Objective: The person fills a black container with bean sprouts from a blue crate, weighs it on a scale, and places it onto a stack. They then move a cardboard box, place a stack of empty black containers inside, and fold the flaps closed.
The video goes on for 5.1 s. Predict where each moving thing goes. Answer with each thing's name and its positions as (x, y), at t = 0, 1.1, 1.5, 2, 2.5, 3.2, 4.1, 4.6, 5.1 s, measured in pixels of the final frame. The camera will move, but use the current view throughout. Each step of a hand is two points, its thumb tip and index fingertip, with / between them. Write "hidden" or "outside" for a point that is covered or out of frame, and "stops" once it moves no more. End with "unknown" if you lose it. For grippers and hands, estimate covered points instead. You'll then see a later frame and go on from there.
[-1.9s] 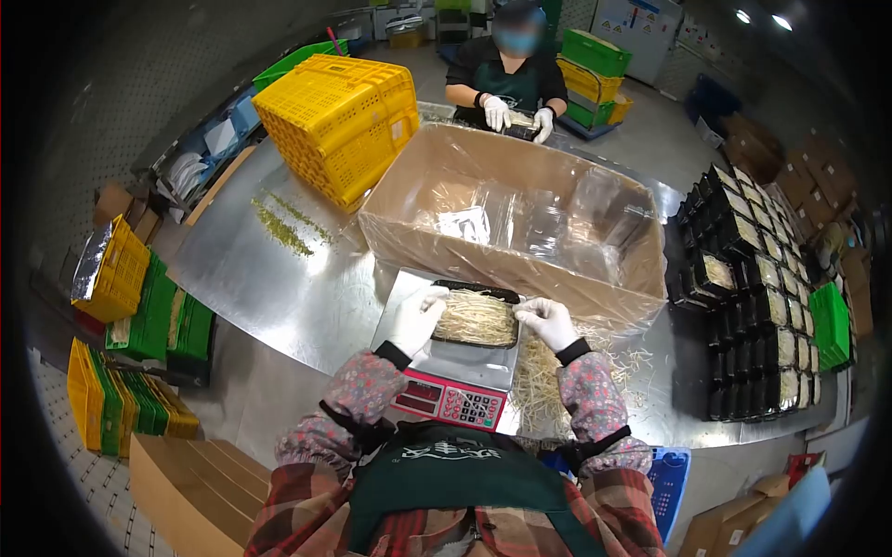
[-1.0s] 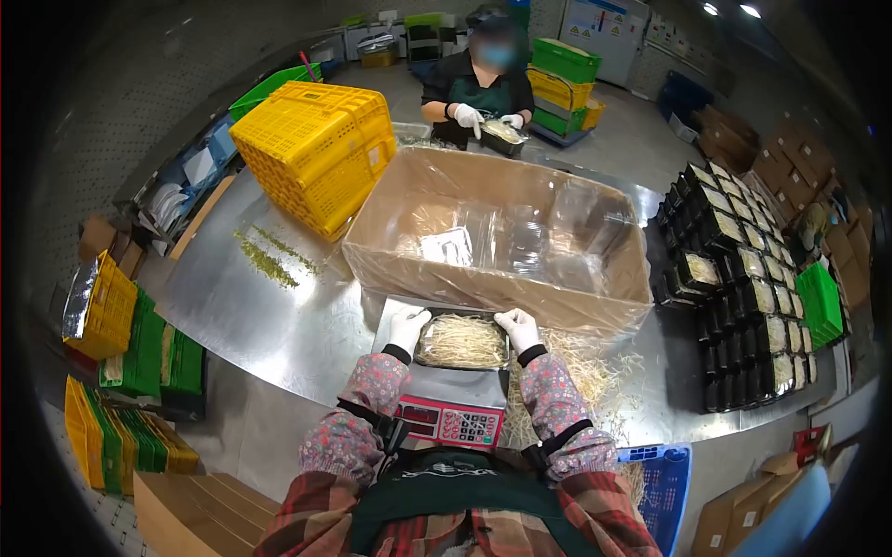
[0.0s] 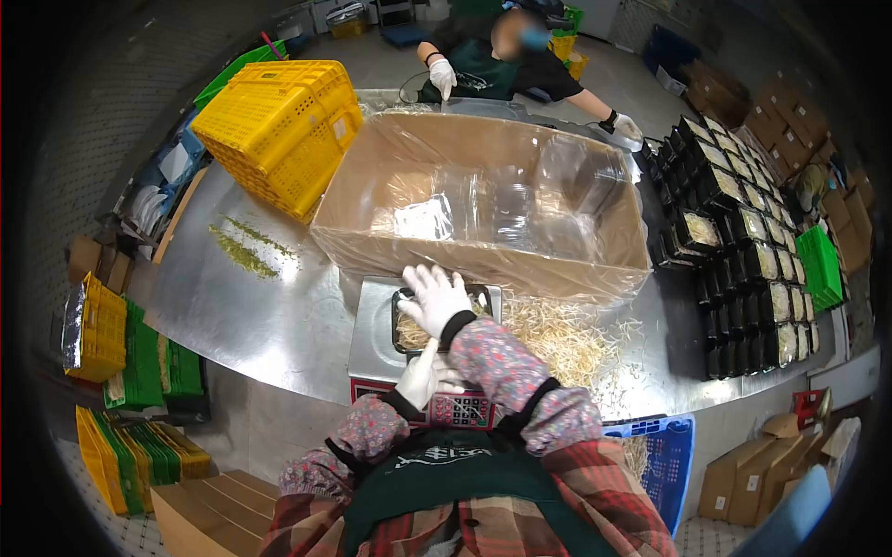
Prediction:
black lidded container of bean sprouts: (440, 319) (716, 229) (718, 223) (711, 219) (711, 219) (711, 219) hidden hidden hidden
left hand: (430, 340)/(453, 353) (432, 320)/(438, 330) (399, 340)/(407, 346) (357, 346)/(366, 347) (290, 367)/(299, 365) (325, 342)/(336, 338) (301, 407)/(311, 413) (219, 514)/(222, 511) (186, 490)/(188, 488)
right hand: (408, 297)/(417, 271) (713, 247)/(713, 243) (716, 233)/(716, 236) (656, 297)/(662, 296) (496, 368)/(504, 330) (607, 279)/(610, 267) (540, 296)/(543, 288) (226, 408)/(210, 383) (189, 396)/(186, 387)

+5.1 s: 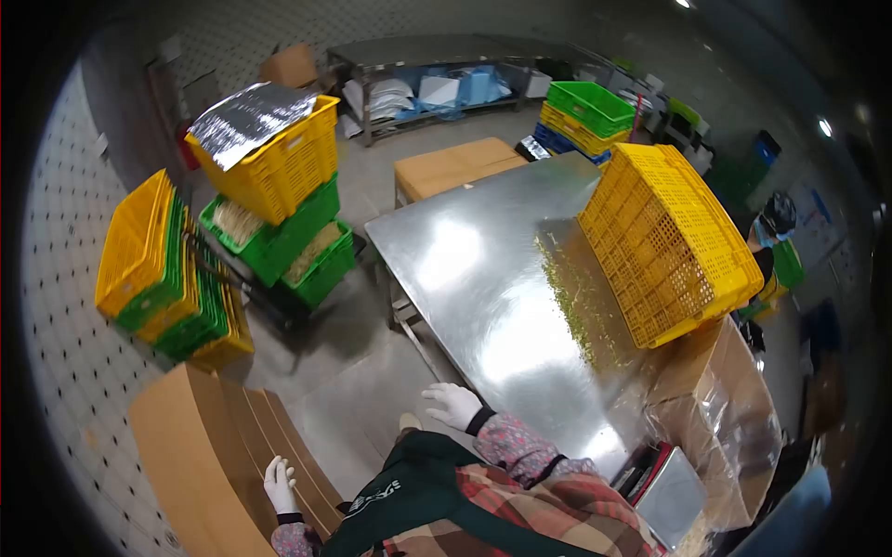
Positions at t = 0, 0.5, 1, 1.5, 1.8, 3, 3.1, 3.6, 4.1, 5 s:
left hand: (279, 464)/(278, 457) (230, 329)/(225, 332) (216, 265)/(222, 279) (222, 239)/(231, 259) (223, 240)/(229, 255) (321, 229)/(322, 231) (358, 205)/(360, 206) (426, 194)/(428, 196) (419, 167)/(418, 168) (421, 158)/(416, 163)
right hand: (430, 412)/(426, 393) (421, 333)/(428, 310) (386, 307)/(419, 284) (379, 295)/(419, 280) (383, 297)/(426, 284) (384, 274)/(432, 288) (385, 276)/(432, 291) (415, 272)/(431, 288) (472, 157)/(485, 154) (470, 149)/(479, 148)

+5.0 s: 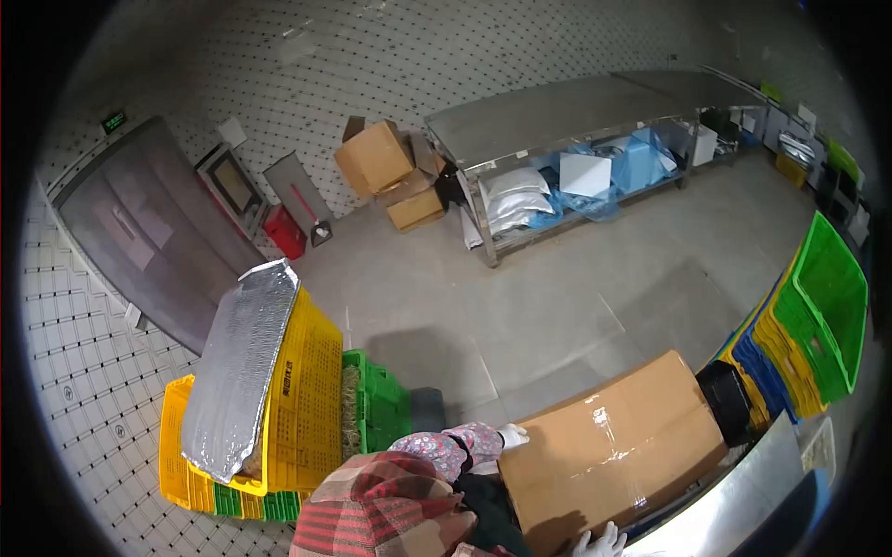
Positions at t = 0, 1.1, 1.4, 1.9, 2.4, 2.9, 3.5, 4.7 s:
stack of empty black containers: (725, 401) (725, 401) (726, 403) (743, 393) (799, 456) (793, 450) stops
large taped cardboard box: (610, 453) (630, 447) (630, 447) (630, 447) (630, 447) (630, 447) (620, 453) (604, 431)
left hand: (531, 443)/(526, 436) (706, 381)/(707, 365) (724, 383)/(720, 373) (726, 405)/(737, 400) (781, 479)/(806, 469) (616, 448)/(636, 424) (586, 438)/(594, 430) (554, 409)/(549, 376)
right hand: (595, 528)/(615, 523) (734, 425)/(744, 433) (747, 424)/(749, 435) (748, 431)/(749, 435) (760, 491)/(761, 478) (626, 463)/(642, 464) (618, 448)/(637, 450) (599, 443)/(633, 437)

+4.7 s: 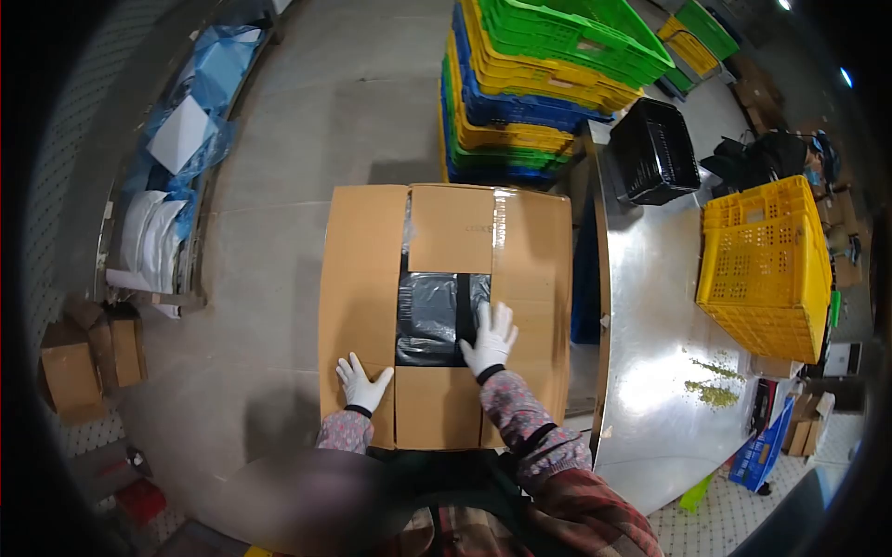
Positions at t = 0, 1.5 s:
large taped cardboard box: (446, 317) (480, 311)
left hand: (392, 373)/(347, 355) (325, 337)/(318, 352)
right hand: (463, 345)/(482, 306) (603, 372)/(628, 337)

